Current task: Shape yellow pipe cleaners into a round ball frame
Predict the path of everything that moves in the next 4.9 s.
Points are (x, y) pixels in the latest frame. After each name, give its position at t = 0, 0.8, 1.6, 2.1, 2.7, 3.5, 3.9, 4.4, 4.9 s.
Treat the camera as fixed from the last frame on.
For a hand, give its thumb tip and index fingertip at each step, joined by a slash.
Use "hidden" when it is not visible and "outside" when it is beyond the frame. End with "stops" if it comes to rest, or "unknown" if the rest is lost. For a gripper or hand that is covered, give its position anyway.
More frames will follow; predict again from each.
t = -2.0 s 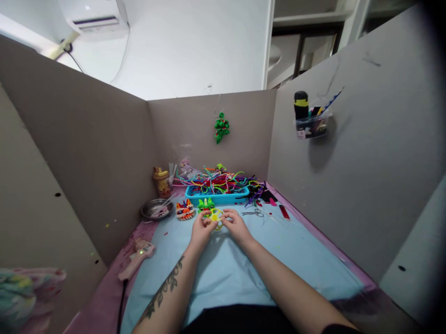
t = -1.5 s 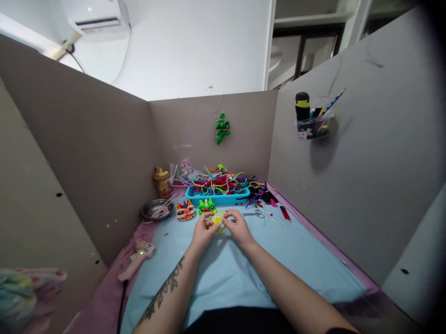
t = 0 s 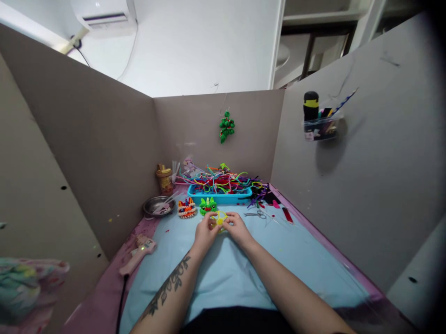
left hand: (221, 226)/(217, 216) (218, 220)/(213, 214) (223, 224)/(217, 215) (220, 221)/(213, 213) (221, 221)/(214, 210) (222, 221)/(214, 210) (219, 219)/(212, 210) stops
right hand: (223, 223)/(224, 227) (221, 224)/(220, 220) (224, 219)/(225, 224) (227, 219)/(226, 218) (226, 219)/(226, 220) (224, 220)/(226, 223) (223, 219)/(225, 223) (222, 223)/(222, 223) (226, 217)/(226, 219)

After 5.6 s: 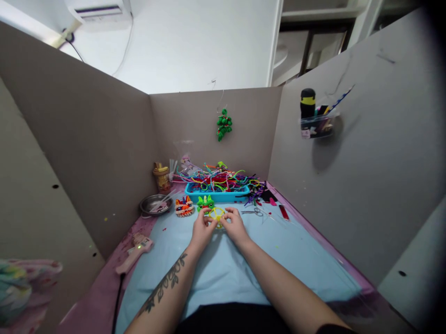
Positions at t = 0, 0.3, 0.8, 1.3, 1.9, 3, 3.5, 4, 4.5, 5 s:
left hand: (218, 221)/(212, 211) (216, 218)/(210, 209) (216, 217)/(210, 210) (215, 217)/(210, 211) (217, 219)/(211, 216) (217, 222)/(213, 217) (221, 223)/(220, 226) stops
right hand: (222, 220)/(223, 222) (221, 219)/(222, 220) (220, 219)/(221, 221) (222, 217)/(221, 218) (224, 217)/(222, 213) (220, 211)/(222, 215) (222, 215)/(226, 220) (227, 211)/(226, 214) stops

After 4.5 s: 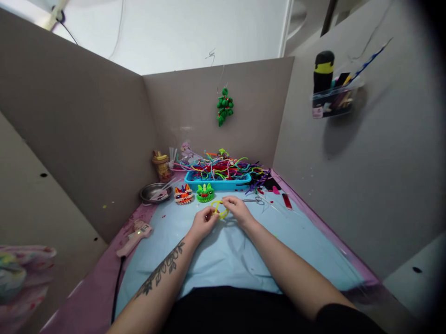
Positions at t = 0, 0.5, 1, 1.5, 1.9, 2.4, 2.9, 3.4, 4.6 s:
yellow pipe cleaner ball frame: (220, 211) (220, 209) (214, 203) (216, 208) (215, 207) (211, 206) (213, 206) stops
left hand: (218, 215)/(218, 215) (219, 214)/(219, 214) (214, 209)/(212, 206) (215, 208)/(213, 203) (216, 210)/(210, 206) (211, 206)/(208, 204) (213, 208)/(209, 204) (214, 210)/(210, 204) (215, 210)/(214, 204)
right hand: (223, 201)/(222, 202) (224, 199)/(222, 200) (220, 207)/(217, 205) (222, 203)/(222, 207) (219, 207)/(218, 208) (215, 214)/(210, 214) (218, 208)/(216, 207) (216, 211)/(216, 208) (220, 208)/(218, 209)

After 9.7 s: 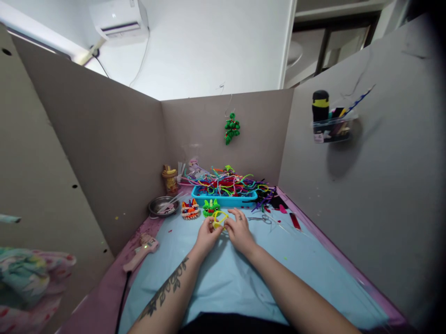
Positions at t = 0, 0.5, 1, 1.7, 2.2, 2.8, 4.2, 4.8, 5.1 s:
right hand: (229, 225)/(225, 226) (229, 226)/(224, 226) (228, 228)/(223, 227) (226, 226)/(225, 228) (229, 221)/(229, 218) (228, 222)/(232, 216) (228, 225)/(228, 219) (227, 225)/(224, 226) (228, 226)/(225, 228)

